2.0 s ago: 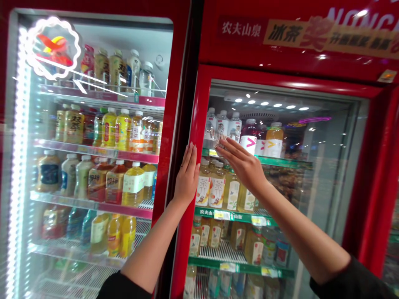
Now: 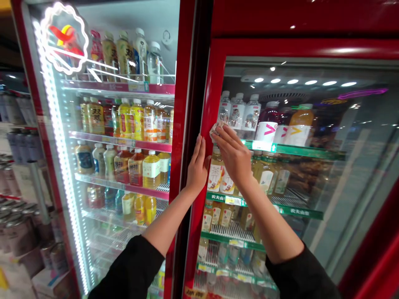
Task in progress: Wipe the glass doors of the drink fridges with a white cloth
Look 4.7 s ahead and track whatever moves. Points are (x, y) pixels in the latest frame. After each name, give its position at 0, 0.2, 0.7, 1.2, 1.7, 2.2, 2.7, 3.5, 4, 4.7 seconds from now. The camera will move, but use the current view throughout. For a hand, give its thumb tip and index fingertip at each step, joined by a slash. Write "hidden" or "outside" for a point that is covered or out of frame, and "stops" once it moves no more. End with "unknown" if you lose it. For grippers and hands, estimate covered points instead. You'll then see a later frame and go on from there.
white cloth: (216, 131) (222, 142) (221, 151) (218, 145) (224, 140) (234, 138) (247, 136) (261, 154) (271, 151) (299, 158)
left hand: (205, 156)/(203, 137) (206, 156)/(202, 138) (207, 156)/(204, 137) (206, 157)/(203, 138) (208, 160)/(212, 145) (213, 164)/(224, 151) (216, 166)/(230, 154) (219, 169)/(235, 158) (246, 172)/(262, 156) (252, 173)/(264, 159)
right hand: (220, 143)/(207, 132) (225, 154)/(213, 145) (227, 162)/(213, 154) (223, 157)/(209, 147) (227, 153)/(215, 143) (234, 150)/(224, 141) (245, 149)/(236, 138) (261, 168)/(251, 155) (276, 165)/(262, 152) (300, 171)/(287, 157)

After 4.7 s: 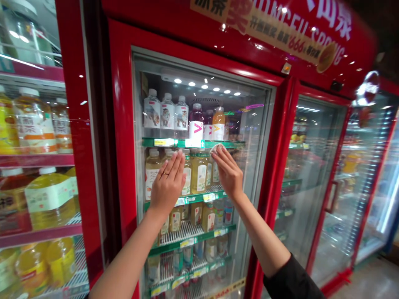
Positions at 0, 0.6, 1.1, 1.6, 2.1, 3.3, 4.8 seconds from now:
white cloth: (216, 151) (221, 153) (237, 154) (233, 151) (246, 143) (261, 151) (256, 161)
left hand: (183, 171)/(186, 156) (191, 175)/(199, 157) (225, 171)/(232, 155) (225, 173)/(229, 156) (224, 173)/(230, 157) (239, 180)/(252, 165) (229, 185)/(241, 169)
right hand: (219, 161)/(208, 151) (226, 164)/(216, 155) (240, 164)/(232, 154) (237, 161)/(230, 152) (248, 153)/(240, 145) (261, 164)/(258, 152) (254, 173)/(250, 161)

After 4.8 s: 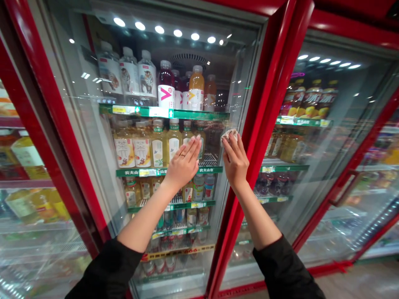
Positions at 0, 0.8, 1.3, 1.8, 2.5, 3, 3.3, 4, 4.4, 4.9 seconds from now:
white cloth: (229, 136) (199, 127) (189, 134) (177, 135) (169, 129) (156, 128) (136, 146) (126, 128) (104, 132) (85, 125)
left hand: (195, 161)/(201, 143) (169, 163)/(171, 146) (171, 165)/(171, 147) (144, 158)/(143, 138) (108, 154)/(102, 135) (109, 156)/(99, 137) (108, 156)/(97, 136) (107, 158)/(96, 137) (90, 163)/(73, 146) (89, 163)/(68, 145)
right hand: (227, 150)/(221, 136) (203, 141)/(191, 132) (193, 148)/(179, 138) (182, 150)/(166, 137) (174, 145)/(158, 129) (161, 144)/(144, 125) (142, 162)/(121, 145) (134, 145)/(111, 127) (118, 149)/(83, 131) (99, 143)/(59, 123)

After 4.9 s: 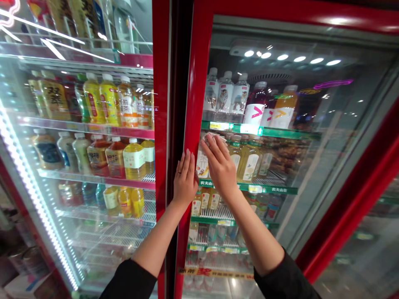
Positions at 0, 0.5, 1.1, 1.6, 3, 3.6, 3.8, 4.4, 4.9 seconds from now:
white cloth: (212, 140) (205, 144) (203, 152) (205, 160) (214, 156) (218, 158) (207, 165) (216, 166) (224, 162)
left hand: (191, 171)/(193, 156) (193, 171)/(192, 156) (190, 173)/(191, 159) (193, 173)/(192, 159) (194, 175)/(192, 162) (193, 175)/(193, 162) (194, 176)/(199, 163) (196, 180)/(204, 172) (199, 182)/(209, 174)
right hand: (211, 155)/(202, 139) (207, 158)/(195, 143) (205, 167)/(193, 155) (209, 171)/(196, 160) (211, 168)/(207, 156) (215, 170)/(209, 158) (207, 176)/(199, 168) (215, 176)/(208, 164) (223, 173)/(215, 163)

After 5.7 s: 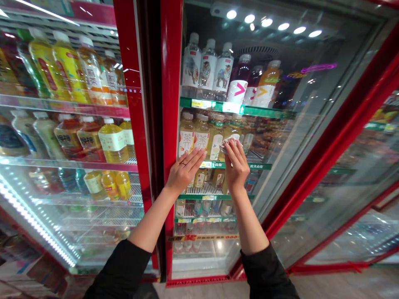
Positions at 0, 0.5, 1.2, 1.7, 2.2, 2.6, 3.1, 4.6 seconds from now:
white cloth: (229, 145) (236, 147) (235, 141) (246, 142) (253, 144) (248, 140) (255, 137) (285, 146)
left hand: (194, 164)/(207, 155) (197, 162)/(210, 151) (196, 162)/(210, 152) (199, 161)/(213, 151) (228, 160)/(245, 147) (228, 160)/(244, 148) (228, 161)/(244, 149) (252, 167)/(265, 154)
right hand: (227, 154)/(223, 142) (233, 157)/(230, 145) (233, 150)/(230, 138) (243, 152)/(240, 140) (248, 155)/(245, 143) (245, 152)/(243, 139) (252, 149)/(249, 135) (282, 155)/(281, 145)

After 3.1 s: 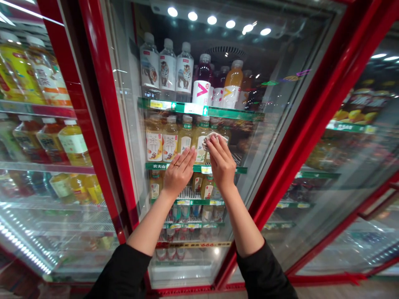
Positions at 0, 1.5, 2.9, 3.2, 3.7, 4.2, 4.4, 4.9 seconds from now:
white cloth: (213, 140) (247, 149) (266, 144) (260, 162) (263, 165) (265, 159) (260, 161) (266, 161)
left hand: (189, 164)/(197, 153) (216, 171)/(228, 157) (234, 173)/(250, 159) (240, 173)/(255, 162) (256, 178)/(262, 168) (258, 170)/(268, 163) (251, 169)/(263, 161) (267, 168)/(270, 161)
right hand: (213, 152)/(205, 137) (246, 159)/(242, 148) (268, 154)/(263, 140) (261, 172)/(255, 161) (266, 178)/(261, 168) (270, 170)/(263, 167) (279, 172)/(272, 161) (279, 165)/(277, 148)

